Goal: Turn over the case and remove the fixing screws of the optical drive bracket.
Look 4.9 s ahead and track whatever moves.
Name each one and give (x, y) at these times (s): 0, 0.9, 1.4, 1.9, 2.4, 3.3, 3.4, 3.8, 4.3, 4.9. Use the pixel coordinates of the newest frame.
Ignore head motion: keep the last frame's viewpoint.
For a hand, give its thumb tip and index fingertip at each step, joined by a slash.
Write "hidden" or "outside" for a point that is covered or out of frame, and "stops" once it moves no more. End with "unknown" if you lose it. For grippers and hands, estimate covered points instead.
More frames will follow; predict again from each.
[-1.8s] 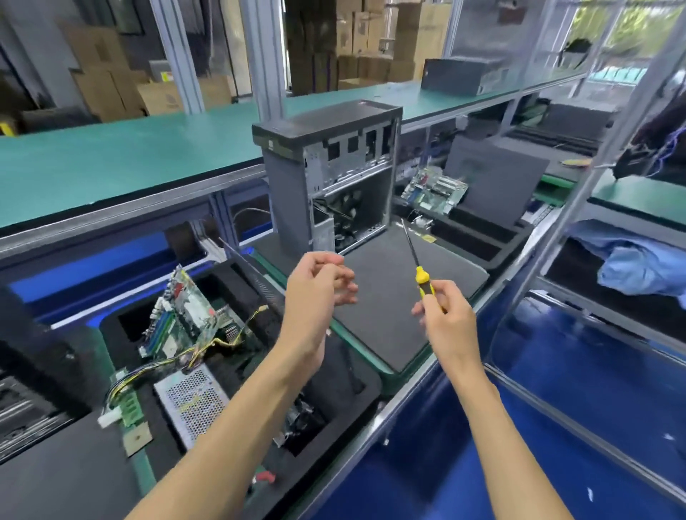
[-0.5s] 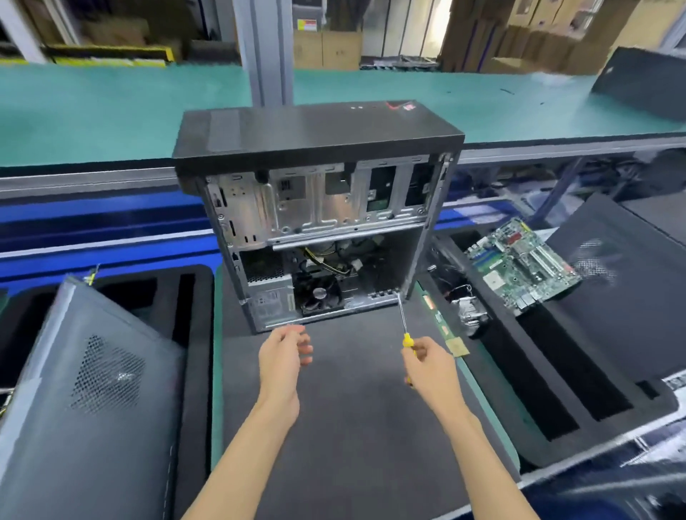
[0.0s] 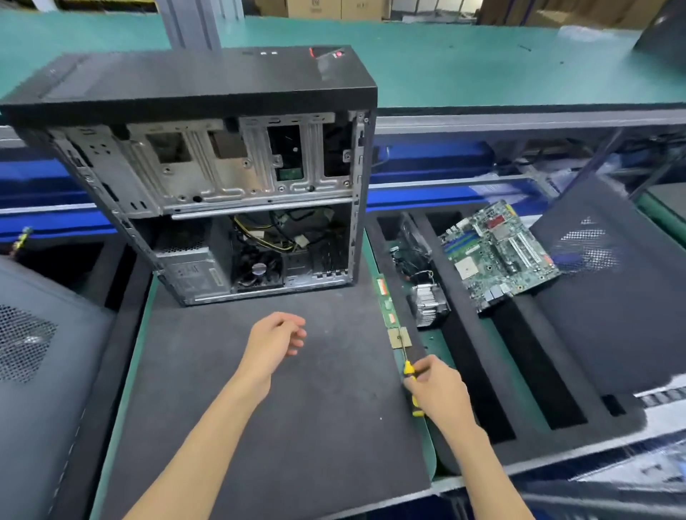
open black computer case: (220, 182) (238, 176) (239, 172) (202, 208) (222, 331) (235, 332) (234, 331) (242, 326) (242, 326) (245, 332)
yellow and black screwdriver: (408, 370) (406, 370) (406, 370) (406, 370) (406, 370) (406, 370) (406, 370) (406, 370) (416, 367) (359, 216)
left hand: (288, 331)/(303, 327) (142, 236)/(89, 224) (146, 231)/(132, 202) (89, 264)/(81, 265) (88, 303)/(84, 304) (135, 299)/(125, 304) (138, 299)/(131, 292) (391, 262)/(400, 238) (429, 321)/(443, 314) (143, 281)/(97, 268)
right hand: (408, 381)/(413, 375) (336, 215)/(377, 185) (355, 212)/(376, 183) (356, 200)/(355, 176) (362, 248)/(374, 264) (348, 275)/(356, 286) (337, 276)/(351, 285) (426, 314)/(431, 321) (412, 375)/(426, 384) (338, 226)/(351, 236)

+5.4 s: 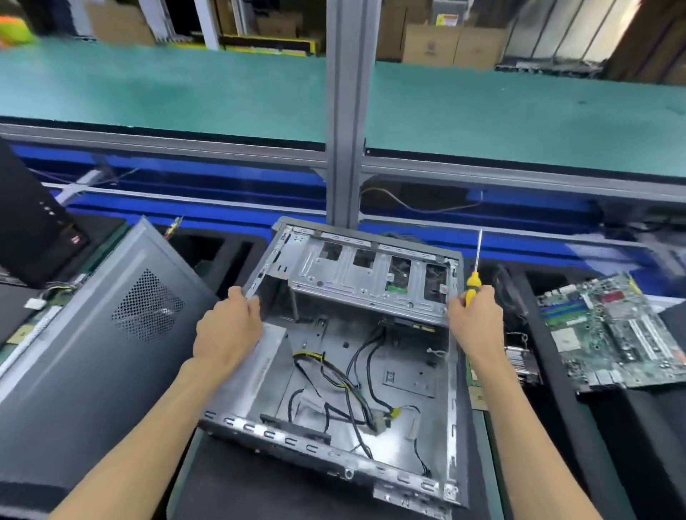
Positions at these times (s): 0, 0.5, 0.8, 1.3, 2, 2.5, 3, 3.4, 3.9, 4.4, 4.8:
open black computer case: (348, 359) (346, 358) (342, 364) (342, 356) (334, 354) (338, 345) (334, 333) (326, 332) stops
yellow and black screwdriver: (474, 281) (514, 293) (501, 284) (531, 306) (500, 321) (510, 347) (524, 335) (467, 301) (422, 295) (402, 295) (412, 290)
left hand: (253, 296)/(239, 303) (270, 272)/(258, 257) (237, 328)/(197, 302) (240, 287)/(215, 271) (327, 278)/(304, 264) (387, 302)/(370, 276) (372, 280)/(361, 273) (372, 289)/(378, 293) (370, 290)/(375, 297) (373, 290)/(371, 296) (370, 290)/(370, 292)
right hand: (457, 292)/(469, 300) (485, 296)/(502, 313) (478, 290)/(489, 300) (517, 308)/(514, 327) (471, 324)/(468, 327) (479, 351)/(504, 376) (516, 342)/(505, 356) (478, 296)/(474, 294) (452, 261)/(423, 292) (421, 255)/(403, 298) (434, 252)/(415, 293)

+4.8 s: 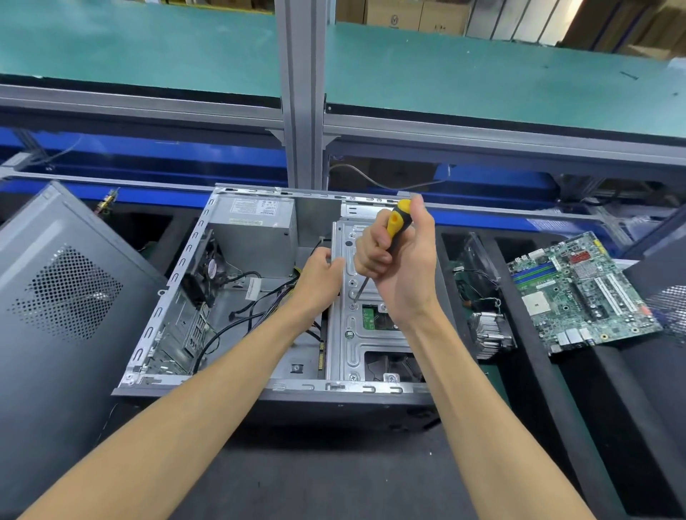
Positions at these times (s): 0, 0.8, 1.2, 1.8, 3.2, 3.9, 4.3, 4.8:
yellow and black screwdriver: (383, 247) (359, 261) (361, 254) (371, 263) (364, 262) (359, 258) (339, 248) (366, 258)
left hand: (338, 257)/(338, 260) (347, 258)/(343, 267) (342, 255)/(341, 268) (339, 256)/(340, 261) (337, 257)/(338, 261) (343, 254)/(341, 267) (356, 267)/(347, 270) (338, 255)/(341, 266)
right hand: (406, 199)/(385, 248) (357, 218)/(352, 259) (351, 206)/(358, 242) (362, 206)/(378, 244) (362, 197)/(367, 220) (367, 204)/(350, 227) (326, 207)/(340, 249) (385, 193)/(368, 225)

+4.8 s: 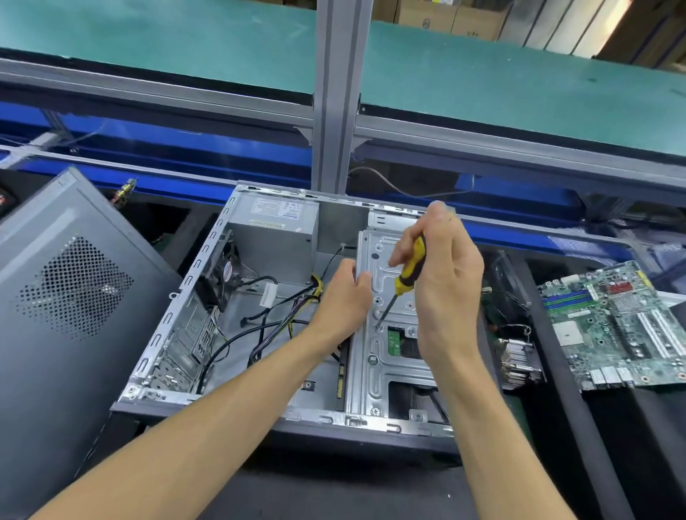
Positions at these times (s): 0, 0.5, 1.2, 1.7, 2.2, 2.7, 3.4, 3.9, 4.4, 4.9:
yellow and black screwdriver: (404, 281) (401, 276) (406, 271) (391, 281) (398, 279) (398, 274) (402, 277) (445, 271) (467, 290) (454, 291)
left hand: (363, 268)/(366, 281) (367, 273)/(366, 283) (387, 305)/(398, 308) (390, 313)/(391, 314) (398, 320)/(384, 309) (391, 315)/(391, 314) (390, 328)/(391, 313) (382, 315)/(382, 314) (397, 306)/(395, 303) (407, 284)/(416, 287)
right hand: (433, 210)/(409, 244) (405, 228)/(412, 263) (414, 194)/(407, 260) (385, 209)/(388, 250) (374, 206)/(384, 243) (385, 212)/(383, 234) (393, 209)/(401, 248) (462, 192)/(471, 237) (487, 220)/(494, 269) (467, 225)/(468, 283)

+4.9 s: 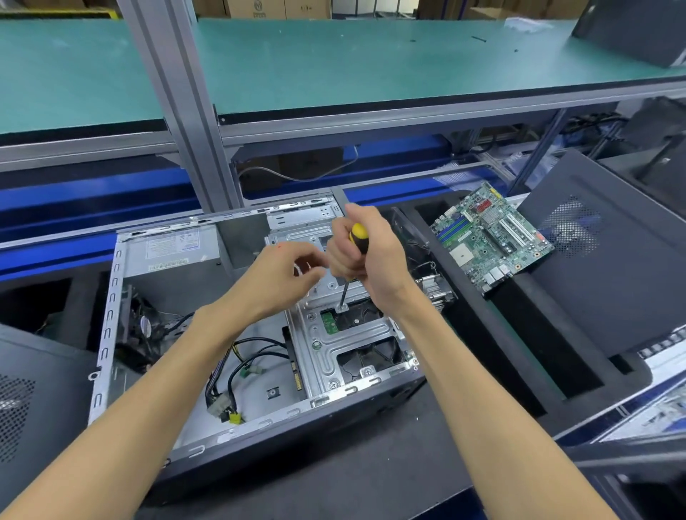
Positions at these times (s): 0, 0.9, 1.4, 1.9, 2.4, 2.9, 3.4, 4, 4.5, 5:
yellow and black screwdriver: (353, 265) (342, 265) (349, 269) (338, 267) (348, 264) (329, 274) (347, 267) (354, 264) (346, 259) (360, 255)
left hand: (321, 270)/(328, 270) (329, 292)/(340, 288) (311, 304)/(337, 290) (335, 288)/(343, 285) (344, 293)/(339, 291) (342, 291)/(331, 307) (354, 293)/(339, 296) (353, 295)/(350, 305) (353, 294)/(334, 300) (343, 289)/(346, 284)
right hand: (344, 208)/(359, 255) (345, 189)/(336, 235) (351, 224)/(350, 248) (321, 212)/(328, 250) (342, 197)/(332, 250) (313, 218)/(319, 259) (329, 214)/(336, 251) (341, 217)/(340, 232) (332, 217)/(332, 223) (347, 218)/(347, 226)

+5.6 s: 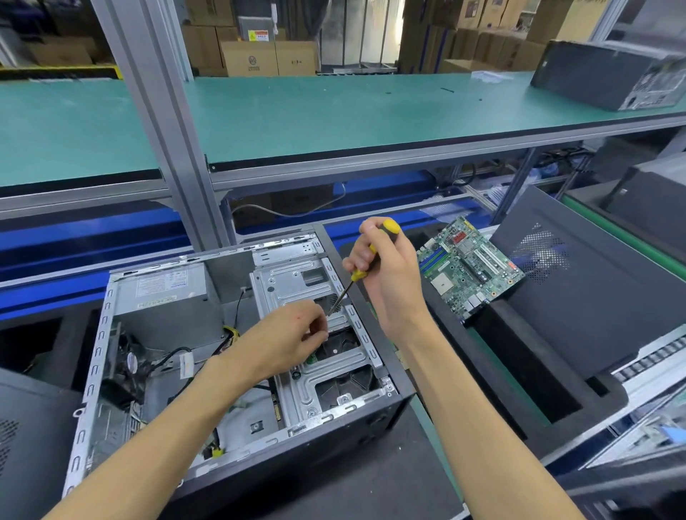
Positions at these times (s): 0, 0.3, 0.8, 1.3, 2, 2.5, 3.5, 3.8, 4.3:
yellow and black screwdriver: (361, 270) (368, 277) (365, 286) (364, 308) (375, 344) (360, 362) (363, 385) (362, 371) (356, 379)
left hand: (328, 331)/(325, 332) (282, 297)/(288, 291) (288, 314)/(297, 313) (285, 307)/(294, 303) (292, 371)/(322, 370) (286, 377)/(313, 374) (362, 392)/(363, 394) (354, 384)/(352, 381) (365, 387)/(348, 394)
right hand: (362, 227)/(365, 237) (372, 232)/(379, 245) (365, 243)/(368, 253) (378, 249)/(370, 281) (373, 304)/(381, 334) (349, 320)/(365, 352) (329, 316)/(372, 388) (347, 311)/(346, 353) (337, 307)/(353, 359)

